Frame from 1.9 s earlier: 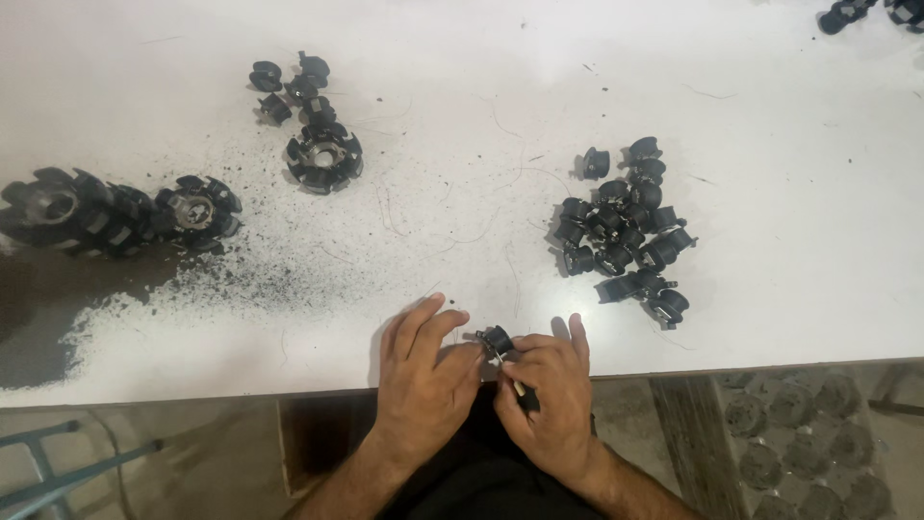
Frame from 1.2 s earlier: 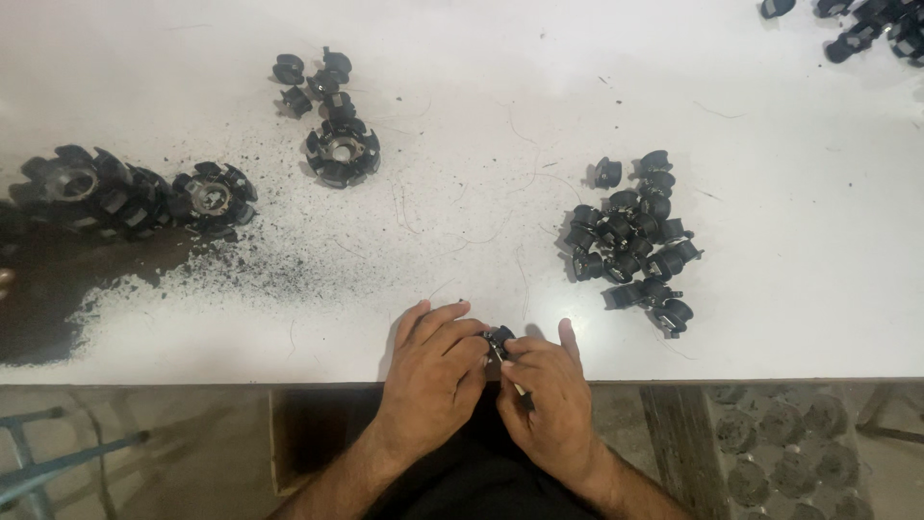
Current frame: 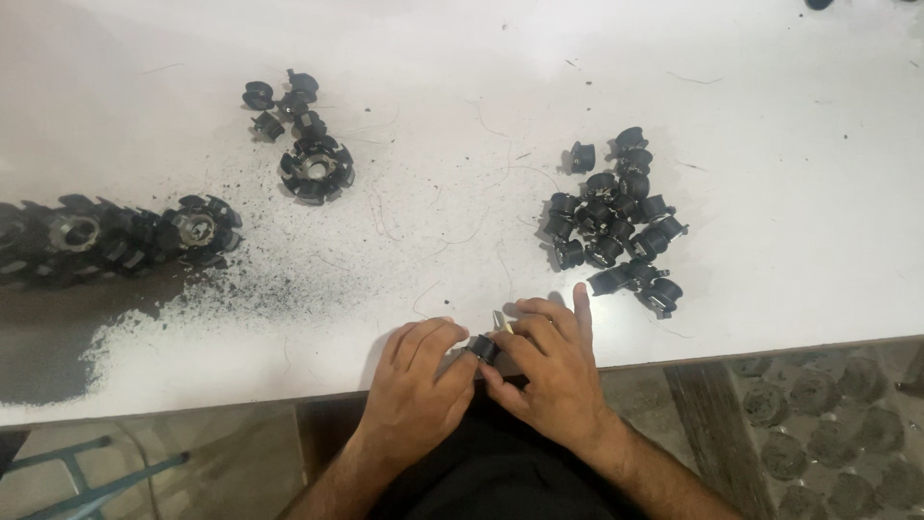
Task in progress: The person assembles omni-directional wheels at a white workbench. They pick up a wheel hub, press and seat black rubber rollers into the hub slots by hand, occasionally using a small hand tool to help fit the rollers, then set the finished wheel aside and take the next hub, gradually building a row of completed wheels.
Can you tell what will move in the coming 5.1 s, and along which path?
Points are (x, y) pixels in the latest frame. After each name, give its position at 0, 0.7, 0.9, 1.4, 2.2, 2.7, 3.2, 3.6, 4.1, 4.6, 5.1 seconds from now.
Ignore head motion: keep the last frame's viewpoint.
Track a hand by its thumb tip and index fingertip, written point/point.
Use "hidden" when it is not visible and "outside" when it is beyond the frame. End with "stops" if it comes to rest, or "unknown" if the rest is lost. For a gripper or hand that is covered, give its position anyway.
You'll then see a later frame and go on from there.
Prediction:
small knife with pale taped handle: (501, 324) (493, 400) (493, 397) (599, 301) (539, 317) (497, 322) (374, 439) (566, 317) (557, 308) (499, 324) (493, 338)
small black roller: (267, 127) (267, 127) (267, 127) (267, 127) (479, 195) (404, 248) (419, 245) (452, 318) (458, 313) (469, 359) (466, 361)
small black roller: (293, 105) (293, 105) (293, 105) (293, 105) hidden hidden hidden (424, 305) (440, 271) stops
small black roller: (303, 85) (303, 85) (303, 85) (303, 85) hidden hidden hidden (441, 275) (456, 242) stops
left hand: (470, 374)/(472, 355) (454, 369)/(443, 366) (453, 372)/(444, 368) (358, 257)/(353, 245) (492, 212)/(493, 180) (421, 264)/(417, 228) (437, 263)/(435, 236) (441, 334)/(419, 269) (487, 340)/(442, 297) (471, 388)/(466, 331) (479, 382)/(458, 343)
right hand: (486, 372)/(494, 338) (480, 396)/(485, 381) (482, 392)/(487, 378) (590, 304)/(613, 291) (536, 323)/(549, 305) (493, 329)/(504, 314) (378, 449)/(387, 433) (565, 328)/(564, 315) (563, 328)/(560, 314) (488, 384)/(490, 337) (483, 385)/(487, 353)

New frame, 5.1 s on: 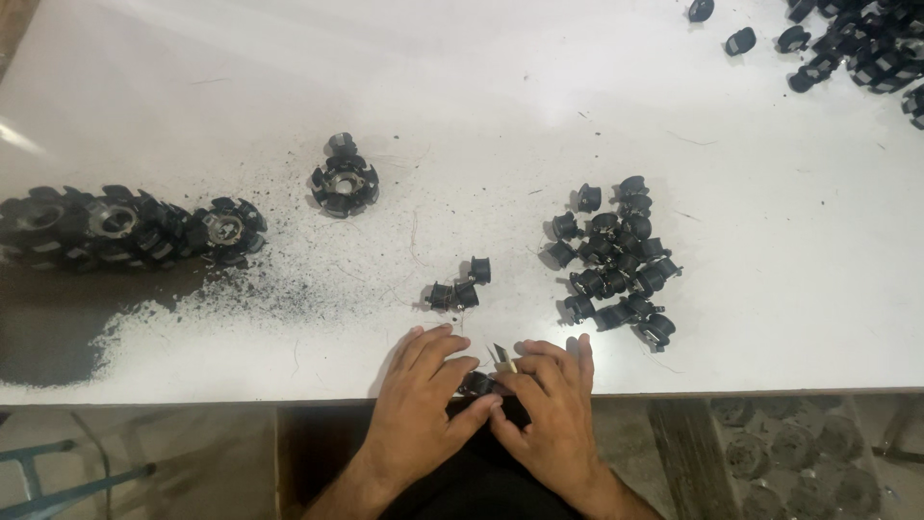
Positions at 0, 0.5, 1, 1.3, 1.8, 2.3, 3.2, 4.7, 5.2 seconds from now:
small knife with pale taped handle: (505, 363) (510, 361) (505, 354) (507, 357) (503, 411) (499, 411) (490, 413) (495, 345) (490, 352)
left hand: (492, 403)/(474, 364) (460, 422)/(452, 411) (475, 401)/(462, 378) (465, 397)/(460, 385) (466, 395)/(464, 381) (465, 395)/(462, 385) (462, 390)/(461, 386) (451, 387)/(448, 376) (467, 395)/(464, 384)
right hand: (493, 408)/(500, 376) (489, 400)/(504, 377) (484, 399)/(499, 366) (483, 398)/(501, 370) (494, 410)/(500, 402) (487, 407)/(493, 396) (485, 419)/(491, 414) (476, 390)/(485, 355) (477, 404)/(483, 366)

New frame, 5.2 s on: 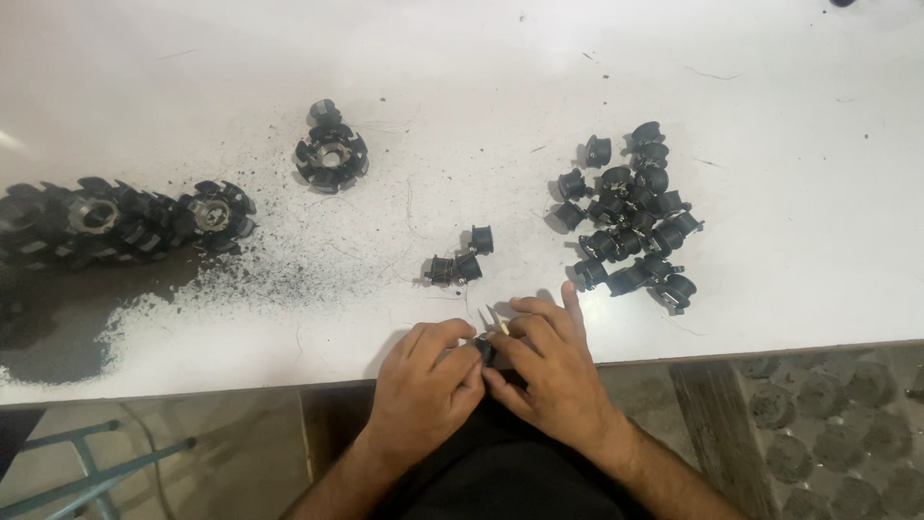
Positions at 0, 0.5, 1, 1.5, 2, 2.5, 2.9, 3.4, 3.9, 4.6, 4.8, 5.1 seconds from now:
small knife with pale taped handle: (498, 324) (517, 334) (510, 396) (559, 334) (513, 348) (512, 325) (517, 325) (520, 394) (509, 389) (501, 388) stops
small black roller: (482, 351) (484, 349) (485, 352) (516, 305) (565, 251) stops
small black roller: (440, 270) (440, 270) (440, 270) (440, 270) (436, 294) (485, 347) stops
left hand: (476, 370)/(472, 359) (466, 366)/(456, 359) (472, 373)/(462, 371) (471, 338)/(466, 316) (448, 311)/(439, 271) (465, 359)/(469, 322) (473, 370)/(476, 346) (471, 370)/(467, 356) (472, 373)/(470, 363) stops
right hand: (489, 377)/(492, 339) (499, 375)/(504, 346) (500, 391)/(502, 379) (553, 342)/(559, 333) (520, 369)/(505, 355) (491, 370)/(500, 334) (489, 367)/(504, 341) (515, 391)/(530, 381) (497, 385)/(499, 375) (499, 391)/(502, 388) (497, 388)/(497, 385) (494, 384)/(492, 379)

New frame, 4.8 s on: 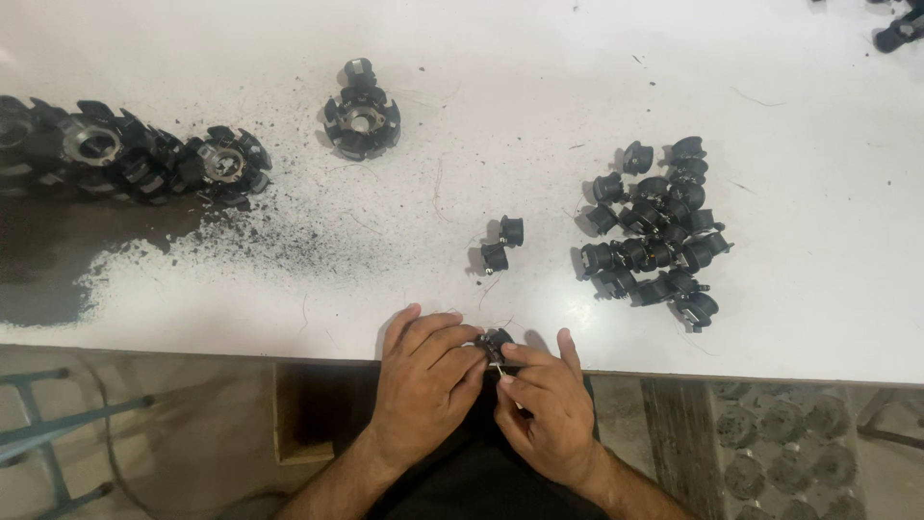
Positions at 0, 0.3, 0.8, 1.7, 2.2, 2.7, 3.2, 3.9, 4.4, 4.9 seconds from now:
small knife with pale taped handle: (505, 378) (509, 384) (530, 316) (526, 323) (533, 325) (517, 386) (606, 327) (518, 312) (523, 318) (529, 320)
small black roller: (495, 344) (496, 345) (504, 342) (498, 346) (498, 345) (503, 351) (602, 287) stops
small black roller: (494, 257) (494, 257) (494, 257) (494, 257) (494, 257) (494, 257) (495, 256) (488, 340) (497, 340) (501, 339)
left hand: (481, 364)/(481, 354) (478, 369)/(482, 359) (492, 343)/(489, 331) (473, 351)/(468, 342) (476, 353)/(464, 350) (480, 370)/(473, 363) (463, 281)/(515, 256) (486, 366)/(492, 327) (456, 384)/(451, 363) (455, 370)/(451, 366)
right hand: (502, 386)/(507, 384) (500, 382)/(502, 377) (503, 367)/(521, 329) (500, 369)/(515, 336) (511, 366)/(523, 343) (506, 385)/(512, 376) (603, 337)/(613, 331) (495, 360)/(505, 325) (497, 361)/(521, 338) (496, 359)/(522, 339)

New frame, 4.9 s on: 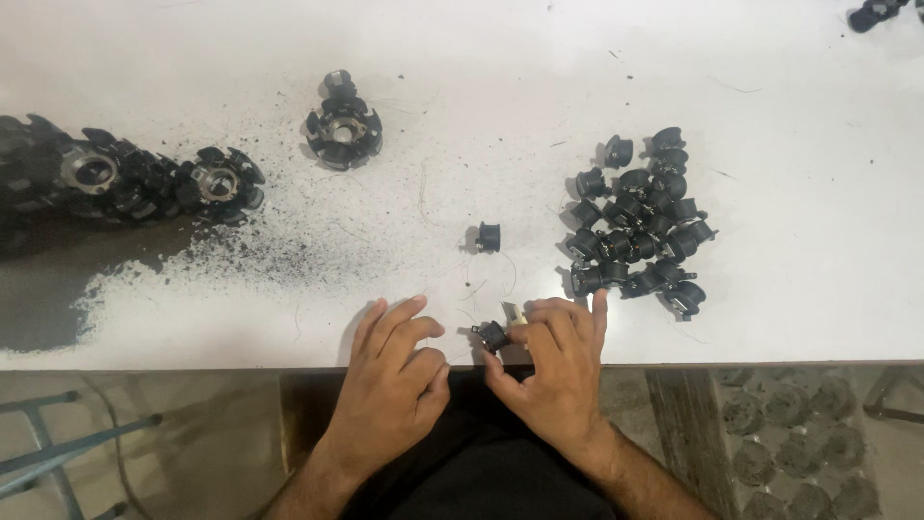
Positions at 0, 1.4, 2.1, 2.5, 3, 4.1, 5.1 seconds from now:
small knife with pale taped handle: (517, 316) (511, 378) (504, 375) (529, 315) (510, 311) (510, 392) (534, 331)
small black roller: (491, 337) (488, 334) (484, 335) (486, 332) (486, 336) (491, 349) (566, 263)
left hand: (446, 370)/(442, 366) (478, 350)/(473, 341) (470, 354)/(473, 346) (467, 353)/(452, 329) (457, 354)/(454, 346) (472, 366)/(461, 361) (484, 268)/(503, 242)
right hand: (487, 357)/(510, 336) (498, 369)/(501, 358) (496, 370)/(494, 365) (521, 351)/(514, 328) (490, 358)/(500, 323) (498, 389)/(505, 378) (539, 352)/(530, 336)

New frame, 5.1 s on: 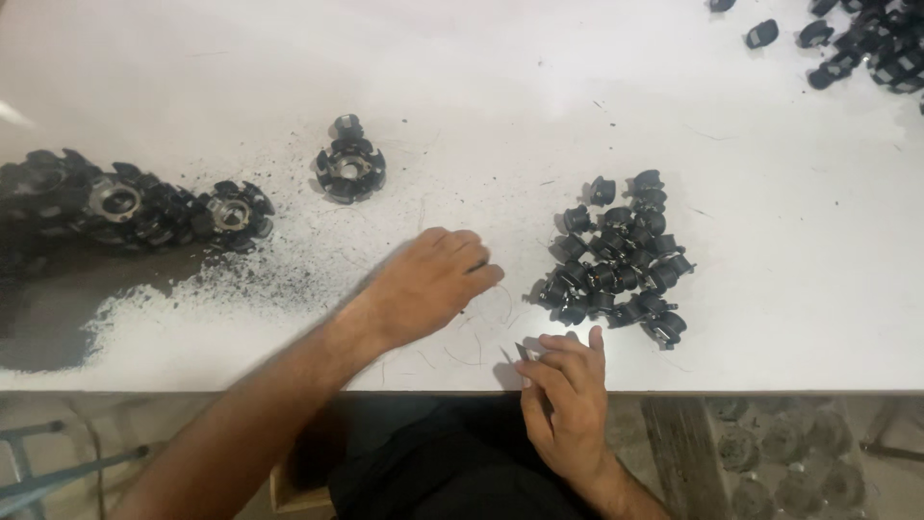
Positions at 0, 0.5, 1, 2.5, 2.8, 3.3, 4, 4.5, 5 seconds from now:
small knife with pale taped handle: (524, 358) (501, 335) (507, 394) (498, 406) (497, 406) (489, 405) (490, 397) (496, 331) (484, 342)
small black roller: (476, 263) (480, 361) (475, 363) (475, 364) (475, 361) (473, 360) (474, 358) (473, 355) (468, 374)
left hand: (477, 298)/(495, 274) (470, 386)/(480, 353) (462, 384)/(459, 373) (462, 387)/(464, 379) (465, 377)/(462, 370) (458, 378)/(459, 372) (454, 379)/(459, 371) (453, 375)/(446, 364) (455, 381)/(450, 369)
right hand: (529, 379)/(520, 364) (482, 386)/(493, 345) (499, 395)/(504, 384) (485, 398)/(489, 389) (485, 397)/(489, 388) (482, 405)/(486, 400) (484, 392)/(482, 384) (479, 375)/(488, 343) (474, 394)/(477, 361)

